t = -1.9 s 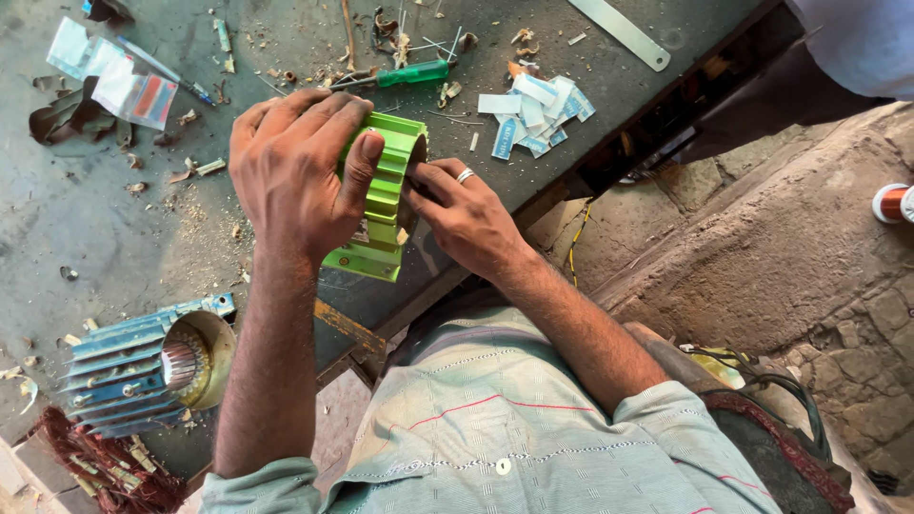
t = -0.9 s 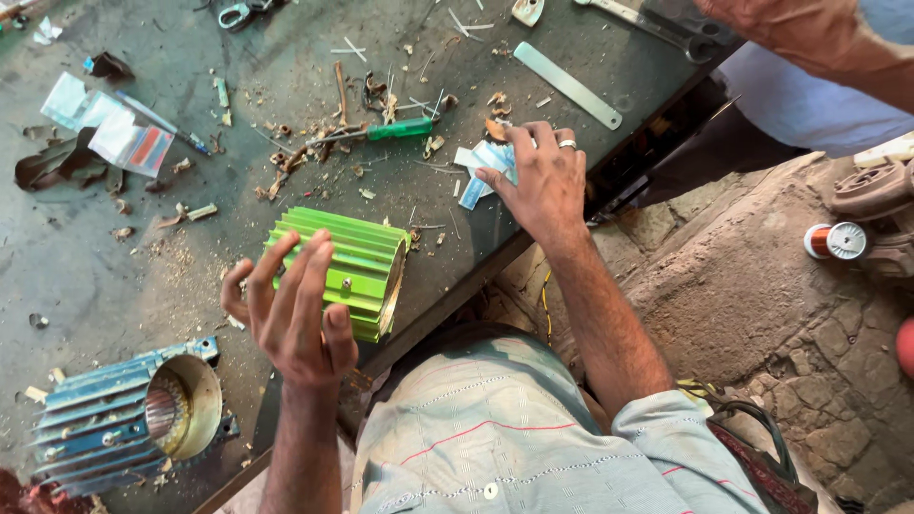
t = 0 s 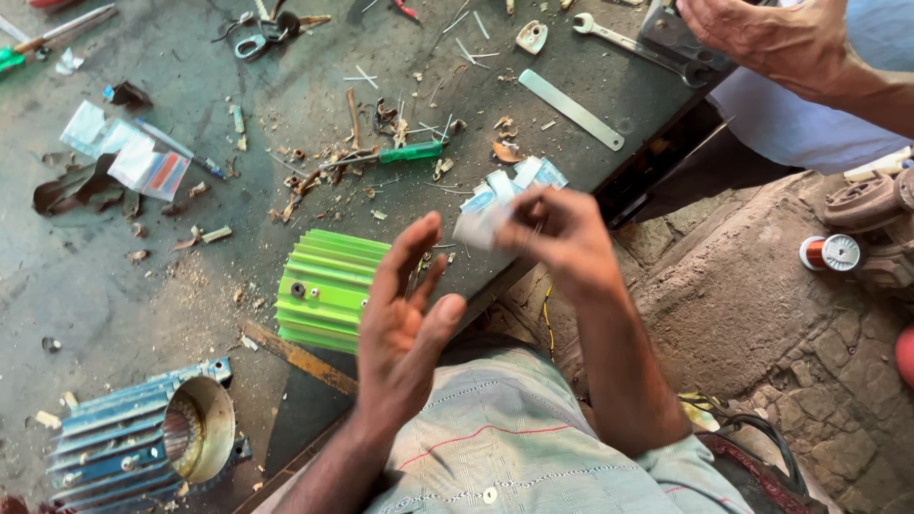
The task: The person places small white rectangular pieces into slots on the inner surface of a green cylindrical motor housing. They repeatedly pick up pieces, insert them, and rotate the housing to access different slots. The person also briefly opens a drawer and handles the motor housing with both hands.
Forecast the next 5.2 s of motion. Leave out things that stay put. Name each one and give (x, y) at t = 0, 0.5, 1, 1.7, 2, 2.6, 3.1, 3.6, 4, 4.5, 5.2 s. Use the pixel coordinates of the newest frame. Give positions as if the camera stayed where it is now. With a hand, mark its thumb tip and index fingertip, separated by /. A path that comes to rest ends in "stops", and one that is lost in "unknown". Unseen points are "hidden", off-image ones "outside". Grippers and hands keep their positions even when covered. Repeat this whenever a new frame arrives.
green finned motor housing: (340, 291) (340, 291) (340, 291) (340, 291) (340, 291) (340, 291) (340, 291) (340, 273) (375, 237) (396, 224) (394, 226)
small white rectangular piece: (483, 228) (456, 299) (479, 297) (466, 313) (459, 315) (464, 324) (476, 323) (491, 270) (463, 226) (461, 227) (450, 222)
small white rectangular piece: (473, 230) (414, 318) (384, 316) (415, 352) (410, 340) (409, 358) (387, 388) (352, 303) (401, 159) (421, 138) (423, 135)
left hand: (452, 306)/(419, 231) (438, 297)/(469, 236) (422, 286)/(437, 265) (457, 316)/(446, 301) (443, 317)/(442, 310) (462, 333)/(461, 314) (422, 346)/(418, 321) (359, 250)/(354, 248) (397, 160)/(403, 146) (431, 123)/(418, 123) (442, 115)/(417, 126)
right hand: (499, 236)/(501, 216) (468, 308)/(469, 301) (492, 315)/(488, 292) (482, 313)/(486, 300) (472, 326)/(465, 299) (474, 336)/(473, 313) (479, 341)/(475, 310) (497, 288)/(494, 257) (464, 244)/(469, 215) (442, 221)/(449, 211) (436, 230)/(440, 223)

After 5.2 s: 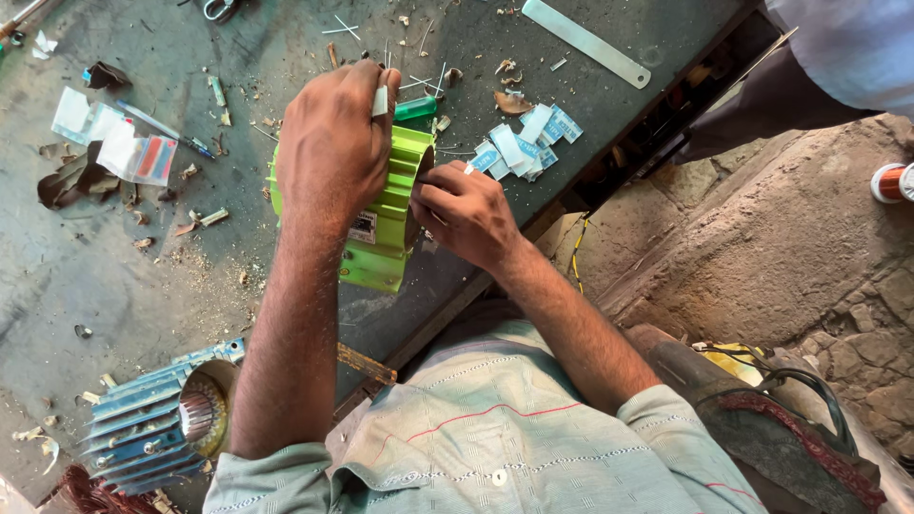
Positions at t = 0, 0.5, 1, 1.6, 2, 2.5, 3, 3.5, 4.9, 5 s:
green finned motor housing: (366, 204) (362, 204) (360, 206) (358, 203) (356, 203) (353, 200) (351, 207) (349, 255) (317, 274) (317, 274)
small white rectangular piece: (380, 101) (374, 99) (370, 99) (369, 96) (364, 99) (363, 98) (357, 114) (342, 260) (372, 337) (371, 339)
left hand: (395, 77)/(373, 92) (389, 74)/(368, 93) (384, 71)/(363, 91) (386, 70)/(364, 92) (385, 70)/(362, 92) (384, 69)/(356, 90) (372, 79)/(350, 101) (349, 210)/(345, 210) (404, 311)/(402, 306) (397, 314)/(389, 308)
right hand: (414, 204)/(417, 196) (422, 208)/(416, 193) (415, 202)/(414, 190) (415, 196)/(412, 186) (407, 197)/(408, 186) (405, 192)/(404, 181) (440, 225)/(400, 201) (441, 232)/(425, 215) (436, 312)/(419, 299) (428, 322)/(414, 292)

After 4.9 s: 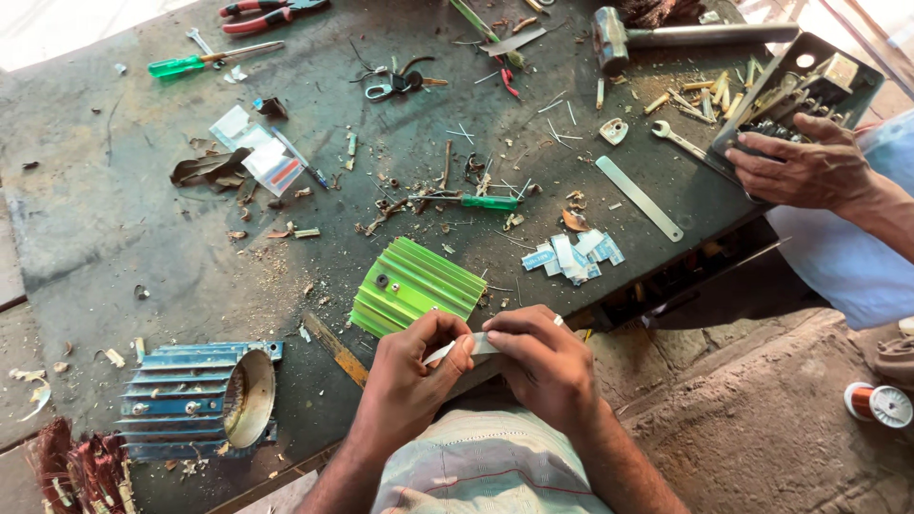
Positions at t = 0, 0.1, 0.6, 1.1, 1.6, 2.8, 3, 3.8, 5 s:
green finned motor housing: (418, 291) (418, 291) (418, 291) (418, 291) (418, 291) (468, 272) (467, 270) (461, 266) (454, 271)
small white rectangular piece: (483, 343) (482, 340) (474, 344) (489, 344) (502, 344) (518, 288) (517, 288) hidden hidden
left hand: (472, 341)/(467, 340) (465, 342)/(457, 338) (460, 348)/(455, 345) (477, 353)/(482, 339) (422, 337)/(426, 294) (505, 202)/(501, 204) (509, 198)/(501, 199) (508, 196)/(495, 197) (507, 190)/(479, 208)
right hand: (492, 353)/(490, 333) (485, 358)/(486, 328) (478, 363)/(473, 328) (493, 365)/(490, 345) (508, 363)/(507, 335) (499, 275)/(507, 267) (500, 273)/(506, 266) (496, 278)/(501, 271) (489, 283)/(495, 277)

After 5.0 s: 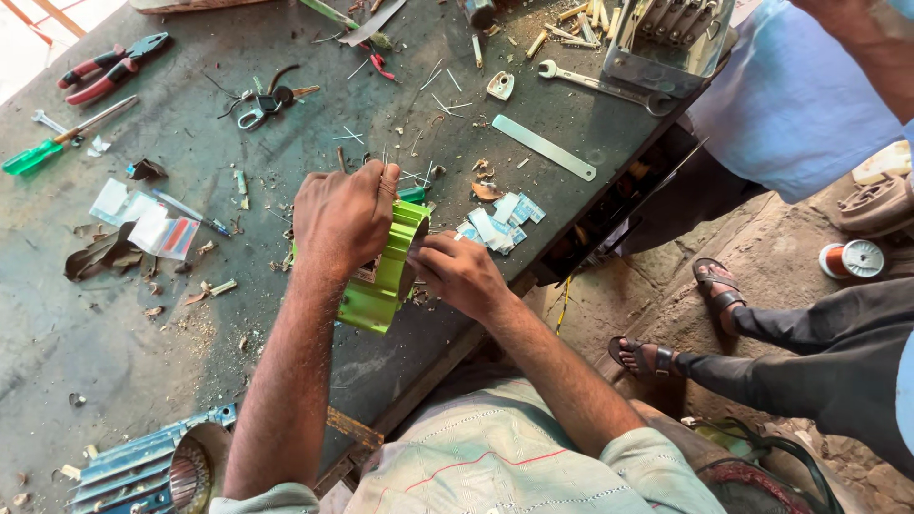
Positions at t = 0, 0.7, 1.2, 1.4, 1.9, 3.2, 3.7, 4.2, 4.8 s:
green finned motor housing: (371, 261) (373, 259) (373, 286) (378, 290) (377, 299) (376, 302) (374, 304) (376, 306) (367, 320)
left hand: (394, 167)/(376, 193) (398, 171)/(384, 193) (422, 197)/(403, 220) (424, 203)/(406, 226) (420, 206)/(400, 230) (412, 209)/(395, 233) (413, 210)/(396, 235) (412, 214)/(396, 240) (386, 219)/(379, 247)
right hand: (413, 263)/(416, 256) (387, 296)/(390, 283) (413, 307)/(410, 295) (451, 289)/(457, 276) (425, 305)/(429, 295) (426, 310)/(425, 300) (424, 309)/(425, 299) (426, 305)/(425, 294) (421, 337)/(411, 304)

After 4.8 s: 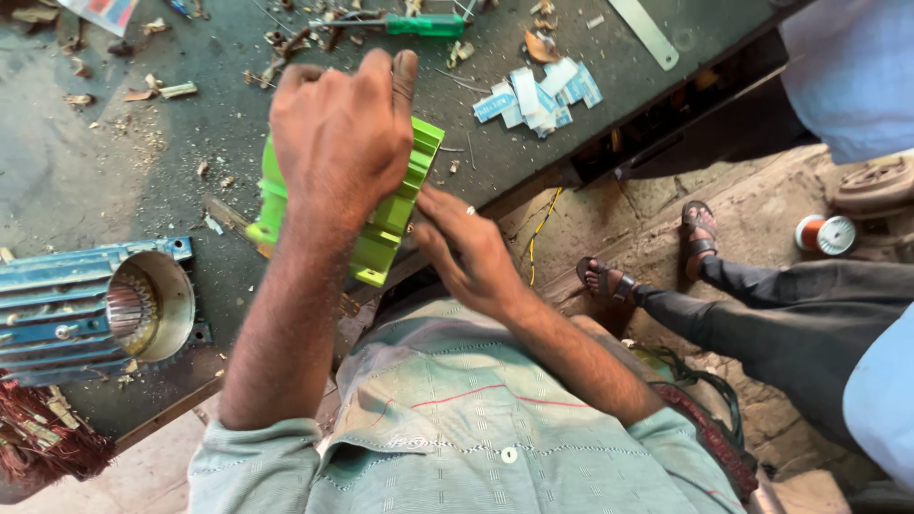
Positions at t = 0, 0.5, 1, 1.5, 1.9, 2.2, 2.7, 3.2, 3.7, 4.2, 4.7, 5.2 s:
green finned motor housing: (350, 196) (316, 265) (279, 283) (391, 227) (388, 225) (381, 229) (389, 228) (386, 227) (385, 209) (393, 206) (381, 216) (384, 207)
small white rectangular piece: hidden hidden hidden (227, 261) (283, 250) (286, 232) (284, 218) (277, 219) (282, 234) (297, 243) (287, 221) (276, 223)
left hand: (404, 54)/(380, 95) (318, 184)/(310, 200) (112, 285)/(147, 254) (235, 259)/(229, 245) (278, 254)/(273, 246) (292, 245)/(280, 240) (287, 230)/(289, 222) (283, 236)/(277, 222) (276, 238)/(278, 233) (292, 247)/(290, 239) (286, 229)/(286, 224) (270, 226)/(275, 223)
right hand: (418, 231)/(411, 186) (389, 279)/(386, 231) (379, 278)/(398, 223) (446, 244)/(420, 208) (443, 239)/(411, 209) (436, 239)/(407, 214) (439, 246)/(421, 225) (440, 241)/(417, 213) (430, 229)/(405, 192) (445, 218)/(412, 189) (429, 241)/(403, 201) (436, 229)/(412, 205)

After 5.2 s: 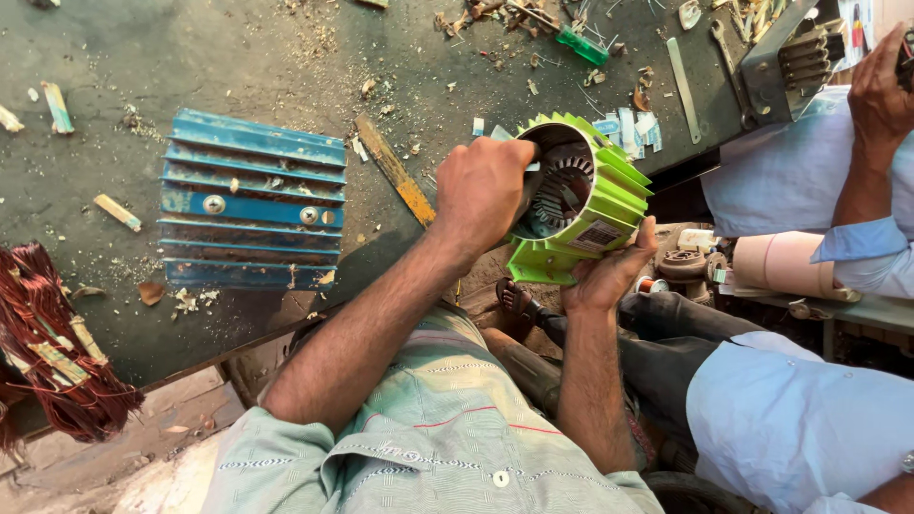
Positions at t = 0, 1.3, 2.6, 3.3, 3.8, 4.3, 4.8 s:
green finned motor housing: (580, 193) (574, 192) (578, 181) (579, 181) (574, 173) (568, 176) (538, 206)
small white rectangular piece: (533, 167) (543, 166) (545, 160) (525, 144) (582, 202) (535, 190) (746, 322)
left hand: (525, 167)/(525, 167) (527, 169)/(521, 165) (529, 159)/(521, 162) (539, 149)/(536, 144) (601, 198)/(602, 166) (562, 170)/(556, 155) (793, 322)/(797, 248)
right hand: (657, 224)/(617, 200) (651, 224)/(611, 201) (655, 195)/(608, 162) (658, 203)/(606, 174) (656, 212)/(621, 173) (595, 222)/(581, 210) (718, 316)/(694, 271)

